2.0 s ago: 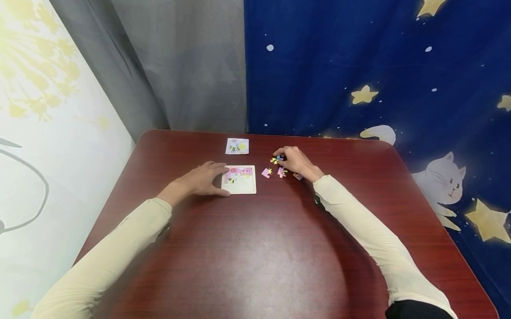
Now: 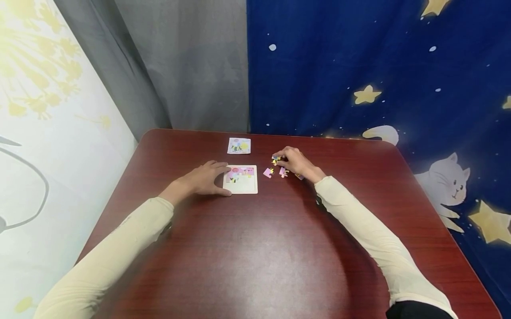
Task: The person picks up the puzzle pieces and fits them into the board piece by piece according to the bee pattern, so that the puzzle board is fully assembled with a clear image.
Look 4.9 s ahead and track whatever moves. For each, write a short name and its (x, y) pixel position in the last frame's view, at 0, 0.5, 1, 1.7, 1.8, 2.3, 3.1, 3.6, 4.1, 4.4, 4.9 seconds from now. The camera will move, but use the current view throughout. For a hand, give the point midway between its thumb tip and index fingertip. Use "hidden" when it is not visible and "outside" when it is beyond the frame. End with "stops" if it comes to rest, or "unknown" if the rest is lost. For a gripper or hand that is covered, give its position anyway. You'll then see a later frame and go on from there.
blue, yellow and black striped puzzle piece: (275, 160) (272, 161) (265, 163) (251, 171) (250, 172) (243, 177) stops
right hand: (270, 159) (268, 160) (260, 162) (248, 169) (247, 170) (240, 175) (236, 178) (236, 177) (240, 173) (252, 166) (277, 156)

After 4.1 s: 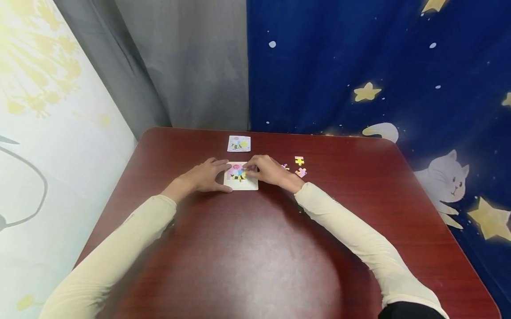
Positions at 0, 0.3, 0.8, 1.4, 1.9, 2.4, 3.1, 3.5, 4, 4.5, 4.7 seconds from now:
yellow bee-face puzzle piece: (299, 160) (299, 160) (299, 160) (299, 160) (299, 161) (295, 161) (295, 162) (292, 163) (291, 164) (281, 162) (274, 163)
right hand: (240, 171) (252, 164) (277, 154) (297, 153) (294, 159) (291, 160) (292, 160) (290, 162) (289, 164) (279, 163) (273, 164)

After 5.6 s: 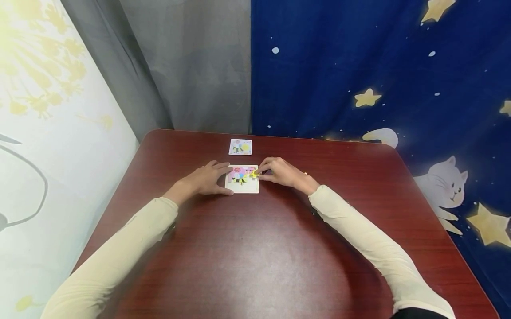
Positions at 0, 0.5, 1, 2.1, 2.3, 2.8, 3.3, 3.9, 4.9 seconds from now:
pink corner puzzle piece with a yellow tab: (270, 174) (270, 174) (270, 174) (270, 174) (270, 174) (270, 174) (270, 174) (267, 175) (248, 179)
right hand: (253, 176) (247, 180) (246, 181) (246, 179) (246, 179) (260, 172) (265, 174) (262, 176) (242, 179)

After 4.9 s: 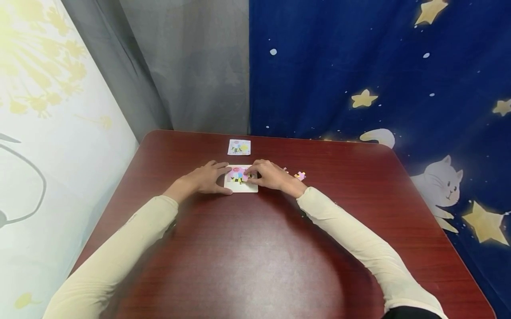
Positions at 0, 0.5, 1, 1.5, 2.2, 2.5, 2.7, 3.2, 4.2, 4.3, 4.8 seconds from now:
pink corner puzzle piece with a yellow tab: (247, 178) (234, 183) stops
pink edge puzzle piece with bee legs: (285, 169) (285, 169) (285, 169) (285, 169) (285, 169) (285, 169) (285, 169) (285, 169) (274, 175) stops
right hand: (241, 178) (229, 184) (226, 188) (226, 187) (235, 181) (243, 178) (249, 176) (266, 172) stops

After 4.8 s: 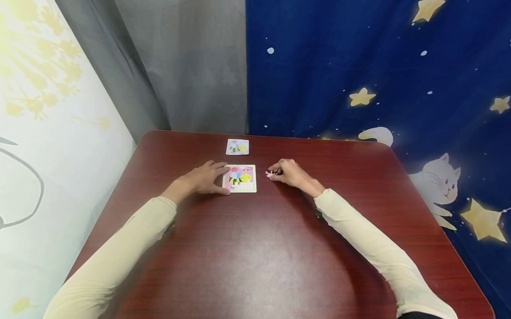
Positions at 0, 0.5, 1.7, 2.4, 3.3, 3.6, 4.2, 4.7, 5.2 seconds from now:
pink edge puzzle piece with bee legs: (270, 175) (262, 175) (240, 184) stops
right hand: (265, 173) (256, 175) (235, 185) (232, 186) (234, 185) (239, 182) (257, 176) (271, 175) (285, 175)

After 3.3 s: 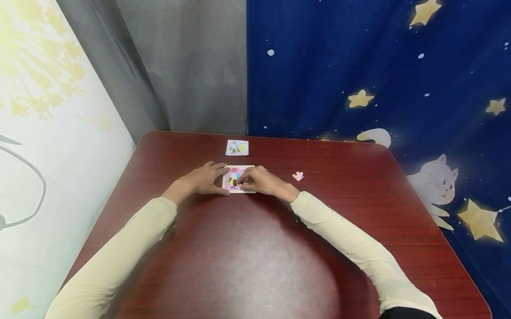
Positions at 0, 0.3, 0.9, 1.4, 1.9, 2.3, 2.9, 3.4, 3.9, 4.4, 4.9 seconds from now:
pink corner puzzle piece with an orange patch: (298, 175) (298, 175) hidden hidden hidden (301, 176) (294, 175) (280, 176) (277, 177) stops
right hand: (234, 186) (239, 182) (257, 176) (271, 175) (284, 176) (292, 176) (288, 176) (275, 176) (271, 177) (269, 179) (267, 180)

